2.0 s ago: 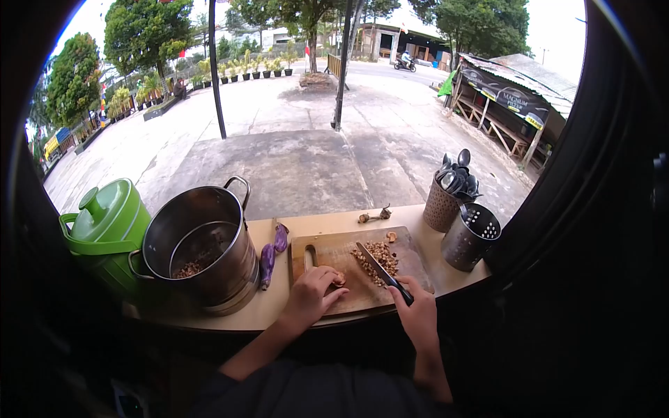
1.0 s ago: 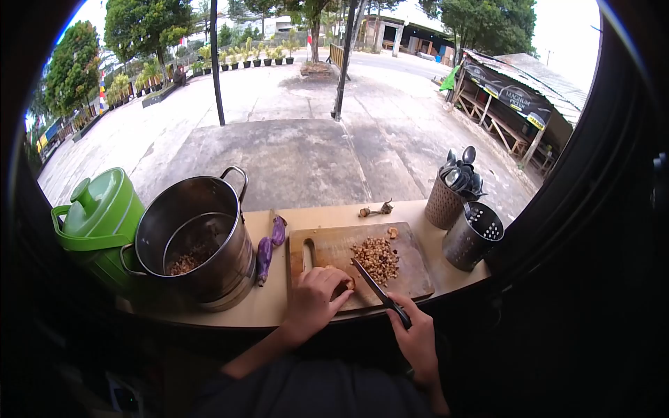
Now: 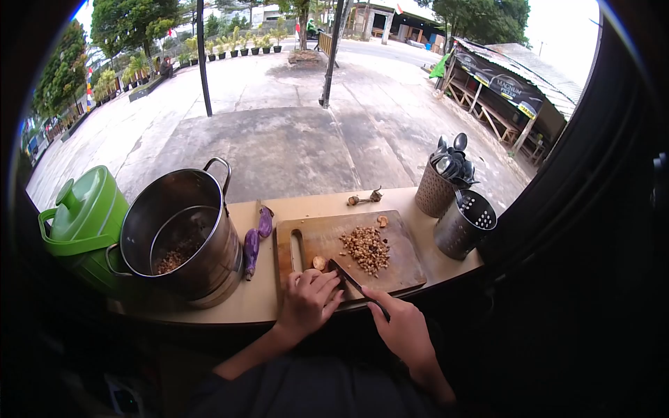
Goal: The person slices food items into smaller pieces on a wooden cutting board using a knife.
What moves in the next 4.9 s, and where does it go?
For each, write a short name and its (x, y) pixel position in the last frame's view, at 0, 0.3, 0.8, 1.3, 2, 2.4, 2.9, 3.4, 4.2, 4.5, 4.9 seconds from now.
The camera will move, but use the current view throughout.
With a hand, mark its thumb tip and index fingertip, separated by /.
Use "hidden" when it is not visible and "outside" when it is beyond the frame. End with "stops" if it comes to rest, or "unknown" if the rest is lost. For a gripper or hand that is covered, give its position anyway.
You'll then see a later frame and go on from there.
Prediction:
black-handled knife: (361, 289) (369, 300) (371, 301) (371, 299) (359, 294) (359, 294) (367, 294) (370, 298) (361, 293) stops
right hand: (370, 307)/(368, 291) (383, 322)/(380, 305) (384, 323)/(381, 305) (384, 320)/(379, 300) (374, 316)/(368, 298) (373, 314)/(367, 297) (378, 314)/(374, 299) (377, 311)/(389, 307) (366, 308)/(381, 310) stops

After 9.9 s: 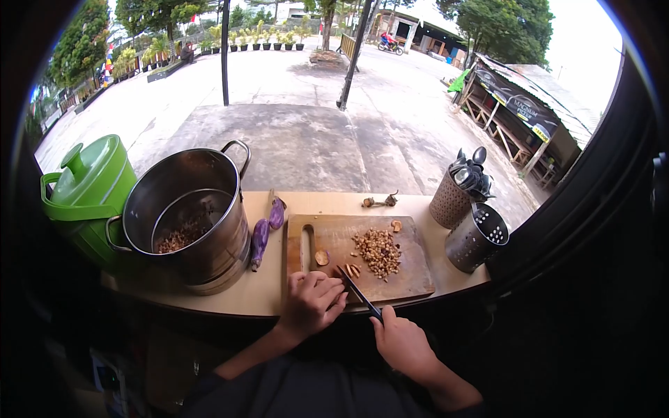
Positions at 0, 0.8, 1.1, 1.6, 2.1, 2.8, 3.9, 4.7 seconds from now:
black-handled knife: (365, 300) (365, 309) (364, 306) (393, 305) (392, 310) (389, 315) (370, 310) (357, 312)
brown food piece: (346, 276) (345, 276) (345, 277) (348, 276) (351, 275) (351, 277) (331, 283) (330, 282)
left hand: (343, 296)/(340, 289) (340, 298)/(340, 289) (341, 299)/(341, 288) (335, 276)/(341, 269) (342, 268)/(348, 262) (345, 280)/(353, 270) (337, 290)/(330, 280) (332, 288)/(329, 284)
right hand: (372, 320)/(385, 323) (370, 333)/(383, 338) (369, 328)/(382, 331) (393, 328)/(394, 335) (392, 331)/(394, 336) (392, 335)/(393, 340) (373, 331)/(383, 333) (357, 327)/(371, 334)

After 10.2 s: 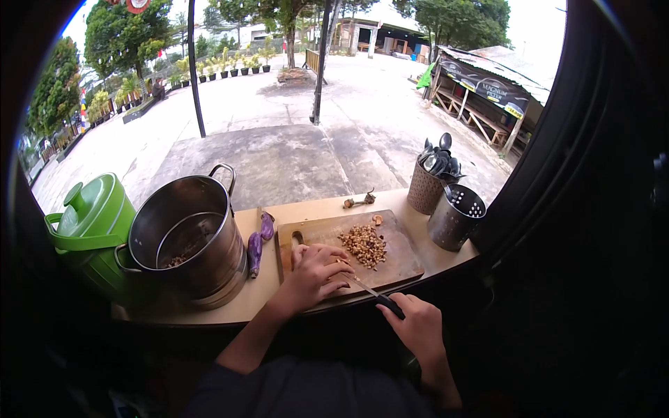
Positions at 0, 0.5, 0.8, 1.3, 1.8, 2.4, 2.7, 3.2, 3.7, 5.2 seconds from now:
black-handled knife: (375, 295) (395, 264) (397, 264) (400, 270) (360, 294) (376, 278) (376, 285) stops
bunch of brown food strips: (343, 264) (343, 264) (343, 262) (343, 261) (339, 247) (341, 269) (338, 269) (329, 269) stops
left hand: (343, 283)/(348, 273) (349, 243)/(352, 230) (342, 266)/(346, 259) (343, 267)/(343, 258) (336, 253)/(336, 244) (345, 276)/(337, 268) (345, 274)/(339, 267) (334, 273)/(328, 268) (336, 274)/(331, 268) (332, 272)/(325, 267)
right hand: (382, 307)/(392, 301) (396, 271)/(403, 266) (402, 277)/(407, 275) (405, 285)/(411, 281) (371, 306)/(371, 291) (390, 294)/(388, 278) (387, 300)/(383, 283) (387, 297)/(385, 277) (383, 301)/(379, 282) (390, 299)/(385, 283)

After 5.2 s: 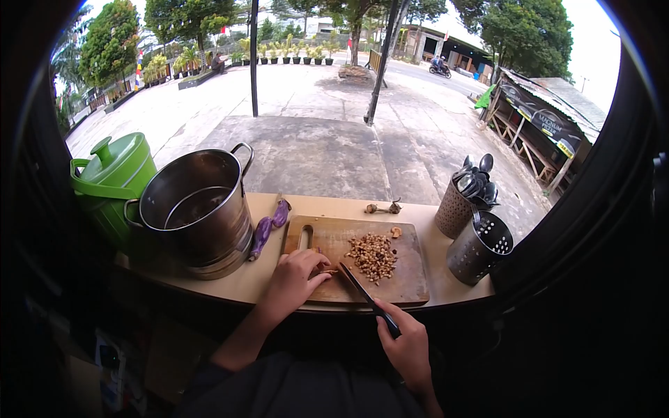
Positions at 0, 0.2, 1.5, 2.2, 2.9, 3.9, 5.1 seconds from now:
black-handled knife: (370, 300) (370, 301) (371, 300) (369, 301) (357, 292) (353, 294) (363, 298)
right hand: (380, 320)/(380, 302) (380, 322)/(380, 303) (380, 318)/(381, 301) (378, 320)/(379, 301) (364, 312)/(364, 291) (361, 318)/(358, 296) (369, 318)/(370, 297)

